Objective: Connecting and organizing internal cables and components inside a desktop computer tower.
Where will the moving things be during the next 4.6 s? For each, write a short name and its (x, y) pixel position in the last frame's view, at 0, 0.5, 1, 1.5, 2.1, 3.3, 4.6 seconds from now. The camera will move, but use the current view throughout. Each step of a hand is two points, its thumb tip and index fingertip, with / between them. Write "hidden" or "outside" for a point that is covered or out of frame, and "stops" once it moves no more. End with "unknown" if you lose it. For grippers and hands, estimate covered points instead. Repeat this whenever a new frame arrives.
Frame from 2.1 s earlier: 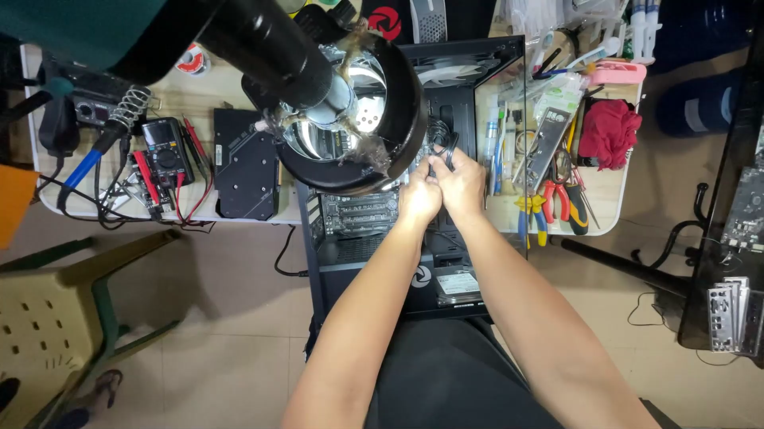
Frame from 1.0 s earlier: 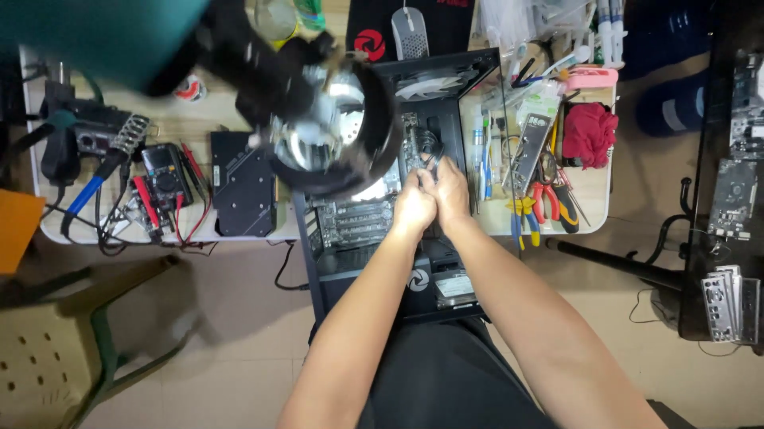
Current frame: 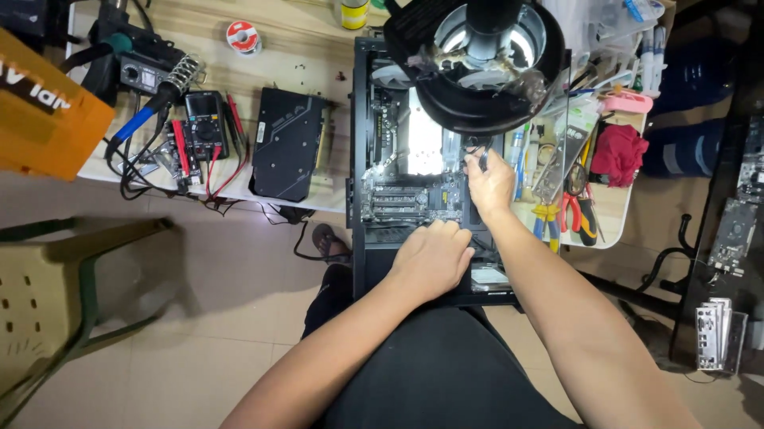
black internal cable with connector: (479, 157) (484, 169) (485, 174) (473, 171) (464, 167) (471, 171) hidden
left hand: (470, 252)/(461, 248) (471, 251)/(466, 241) (468, 246)/(465, 230) (470, 175)/(468, 165) (461, 171)/(464, 163) (465, 176)/(469, 164) (338, 242)/(332, 226)
right hand: (471, 158)/(469, 152) (483, 165)/(478, 165) (476, 181)/(482, 169) (481, 181)/(478, 177) (466, 172)/(461, 166) (479, 173)/(471, 163) (490, 196)/(503, 168)

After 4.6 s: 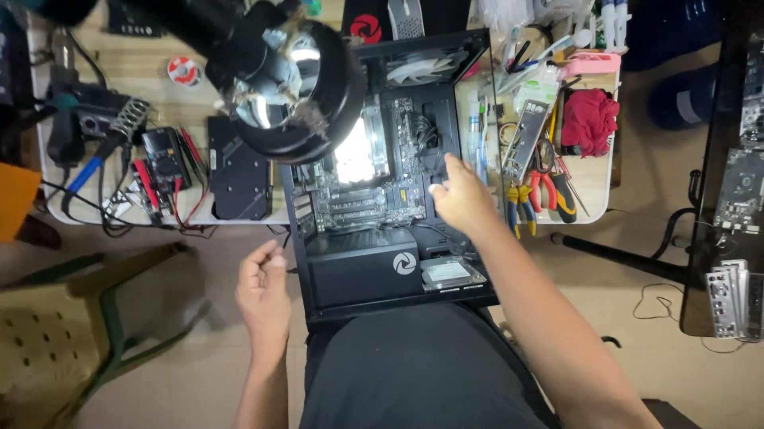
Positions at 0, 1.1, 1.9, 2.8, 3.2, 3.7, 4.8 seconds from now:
left hand: (276, 260)/(272, 245) (316, 266)/(302, 247) (318, 268)/(302, 248) (316, 266)/(301, 247) (318, 266)/(300, 247) (317, 267)/(301, 245) (449, 296)/(449, 276)
right hand: (433, 191)/(447, 160) (436, 251)/(441, 255) (438, 259)/(446, 270) (414, 250)/(432, 257) (430, 259)/(436, 262) (469, 150)/(471, 151) (451, 150)/(451, 151)

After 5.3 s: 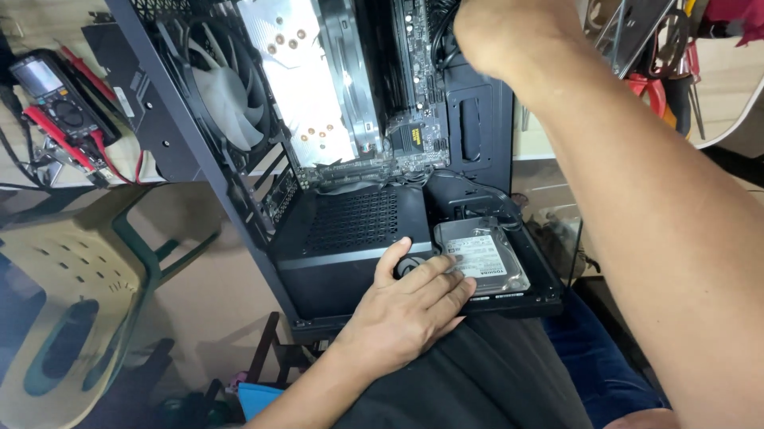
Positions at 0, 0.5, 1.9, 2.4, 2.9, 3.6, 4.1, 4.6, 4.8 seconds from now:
right hand: (506, 44)/(487, 50) (479, 41)/(474, 55) (514, 66)/(493, 55) (517, 47)/outside (529, 56)/(443, 4) (519, 18)/(477, 19) (499, 14)/(461, 2) (509, 14)/(486, 29) outside

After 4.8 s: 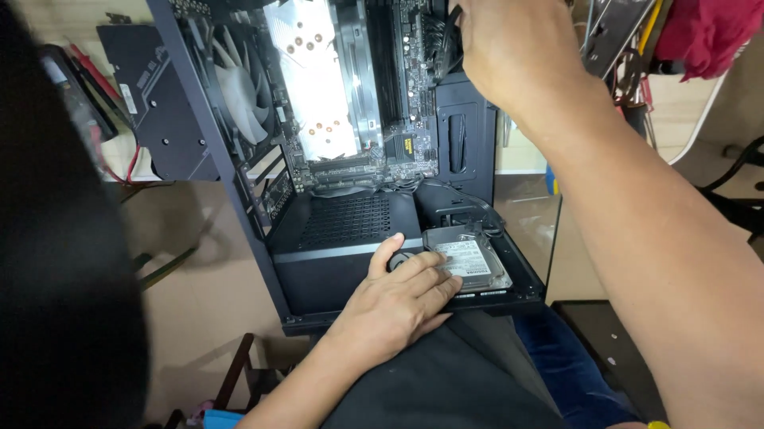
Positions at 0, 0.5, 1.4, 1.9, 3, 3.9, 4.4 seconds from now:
black internal cable with connector: hidden (459, 26) (447, 63) (465, 39) (452, 63) (482, 61) (463, 71)
left hand: (454, 306)/(458, 281) (486, 296)/(453, 294) (431, 88)/(437, 55) (505, 134)/(509, 88) (375, 294)/(399, 285) (417, 245)/(442, 213) (434, 76)/(445, 75)
right hand: (485, 14)/(475, 20) (491, 21)/(471, 20) (455, 104)/(498, 41) (466, 91)/(454, 83) (434, 88)/(438, 81) (466, 91)/(465, 90) (480, 75)/(463, 75)

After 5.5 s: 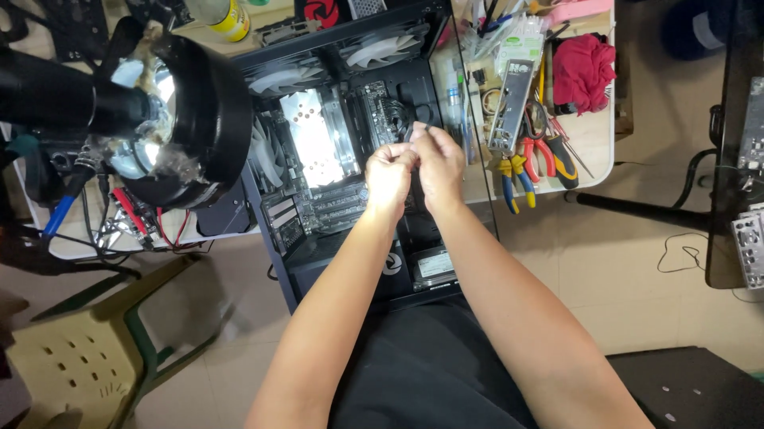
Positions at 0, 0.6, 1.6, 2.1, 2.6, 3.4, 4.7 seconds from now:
black internal cable with connector: (412, 131) (409, 133) (404, 141) (406, 146) (419, 152) (417, 164) (407, 144)
left hand: (417, 151)/(419, 147) (399, 149)/(407, 130) (401, 156)/(403, 143) (383, 172)/(386, 155) (416, 216)/(413, 206) (416, 215)/(421, 198) (407, 210)/(414, 195)
right hand: (416, 131)/(414, 125) (405, 150)/(401, 154) (414, 141)/(413, 135) (422, 145)/(416, 141) (422, 159)/(416, 154) (420, 165)/(419, 167) (413, 149)/(407, 144)

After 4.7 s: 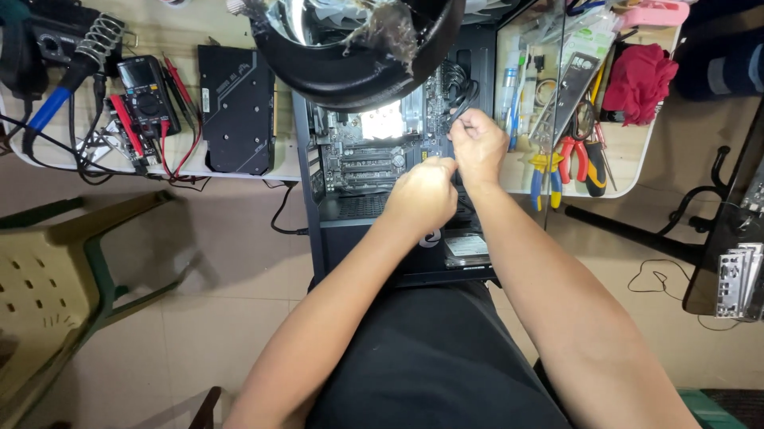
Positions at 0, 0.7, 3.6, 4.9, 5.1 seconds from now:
black internal cable with connector: (457, 116) (453, 124) (453, 111) (485, 140) (489, 137)
left hand: (446, 184)/(453, 170) (453, 199)/(448, 196) (478, 167)/(457, 114) (518, 188)/(493, 133) (515, 189)/(497, 132)
right hand: (459, 123)/(454, 116) (448, 125)/(452, 127) (482, 114)/(468, 90) (469, 113)/(460, 89) (488, 110)/(460, 83)

